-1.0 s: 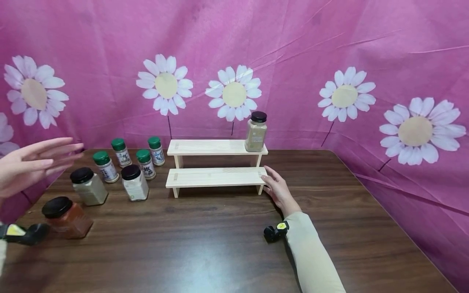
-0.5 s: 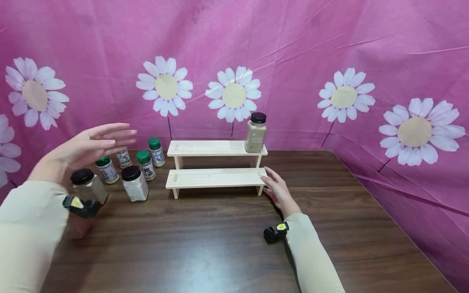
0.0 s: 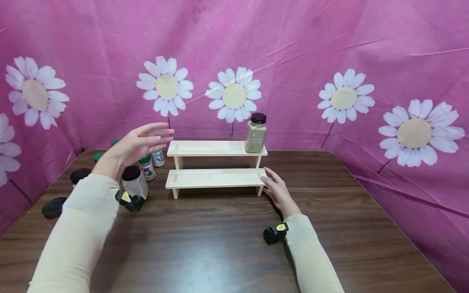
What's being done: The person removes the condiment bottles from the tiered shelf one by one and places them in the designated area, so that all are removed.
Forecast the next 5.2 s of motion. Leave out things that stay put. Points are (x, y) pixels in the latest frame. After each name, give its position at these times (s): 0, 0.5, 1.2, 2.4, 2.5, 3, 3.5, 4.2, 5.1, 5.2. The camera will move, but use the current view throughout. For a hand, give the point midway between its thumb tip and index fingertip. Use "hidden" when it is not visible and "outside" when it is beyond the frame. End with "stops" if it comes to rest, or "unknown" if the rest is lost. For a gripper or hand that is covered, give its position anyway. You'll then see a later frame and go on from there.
square jar of tan spice powder with black lid: (256, 133) (256, 133) (256, 133) (256, 134) (256, 135) (255, 136) (244, 141) (229, 147) (203, 177) (199, 180)
left hand: (166, 131) (201, 130) (239, 130) (258, 131) (258, 131) (257, 133) (245, 137) (228, 143) (201, 174) (196, 176)

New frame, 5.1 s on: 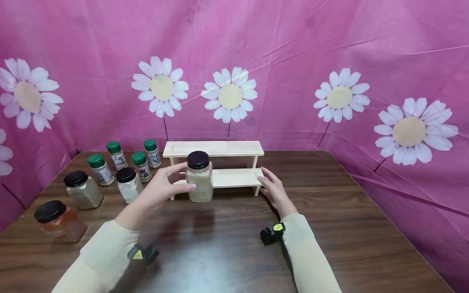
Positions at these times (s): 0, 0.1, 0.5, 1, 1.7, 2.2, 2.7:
square jar of tan spice powder with black lid: (199, 178) (195, 181) (168, 188) (135, 201) (121, 209) stops
left hand: (196, 175) (191, 177) (163, 187) (129, 199) (113, 210) stops

